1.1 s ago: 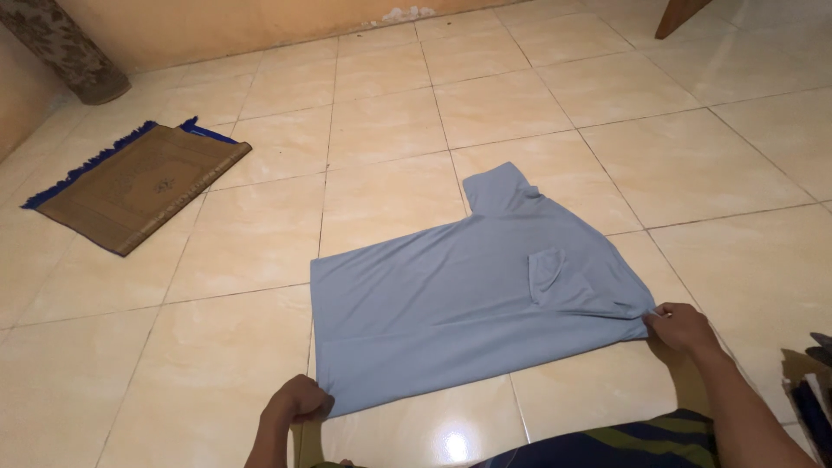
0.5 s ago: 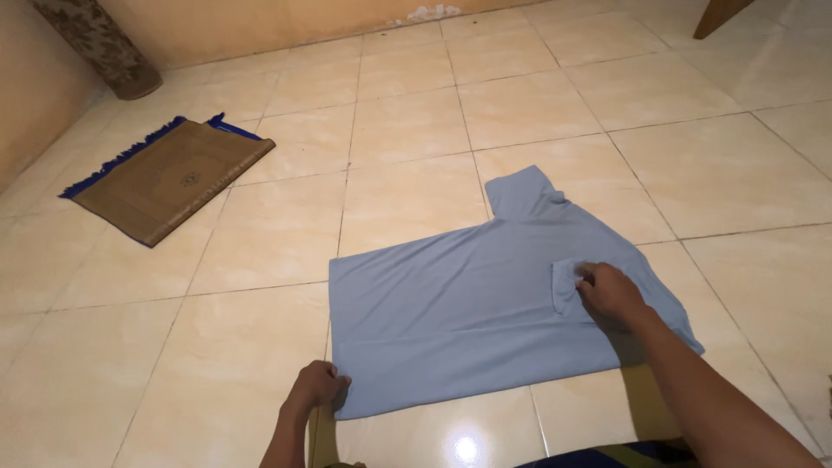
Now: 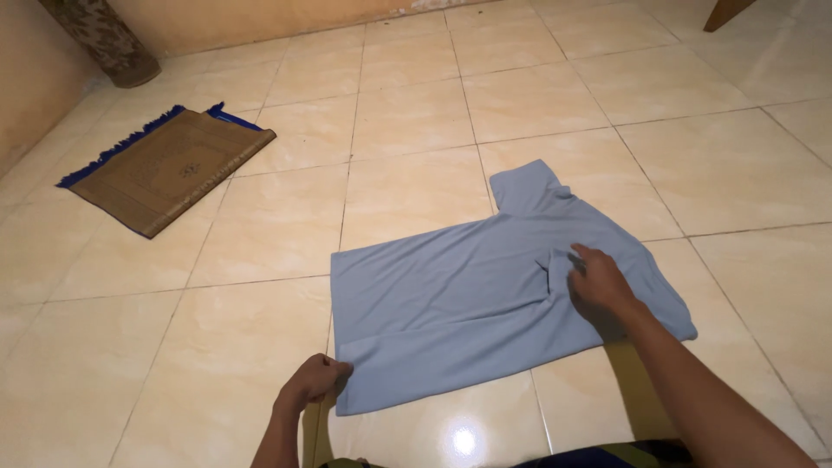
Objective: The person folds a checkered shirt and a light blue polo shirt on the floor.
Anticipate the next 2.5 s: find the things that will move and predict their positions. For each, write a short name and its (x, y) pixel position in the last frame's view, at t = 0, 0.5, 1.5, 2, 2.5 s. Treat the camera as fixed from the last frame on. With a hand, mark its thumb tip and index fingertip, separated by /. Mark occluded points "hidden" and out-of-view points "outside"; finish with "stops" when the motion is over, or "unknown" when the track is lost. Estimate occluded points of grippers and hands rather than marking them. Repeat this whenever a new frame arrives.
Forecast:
left hand: (348, 365)/(333, 378) (345, 338)/(335, 341) (359, 384)/(350, 368) (530, 270)/(517, 263) (552, 269)/(559, 258)
right hand: (574, 266)/(576, 244) (655, 323)/(674, 314) (665, 315)/(677, 299) (585, 253)/(590, 248) (596, 243)/(599, 244)

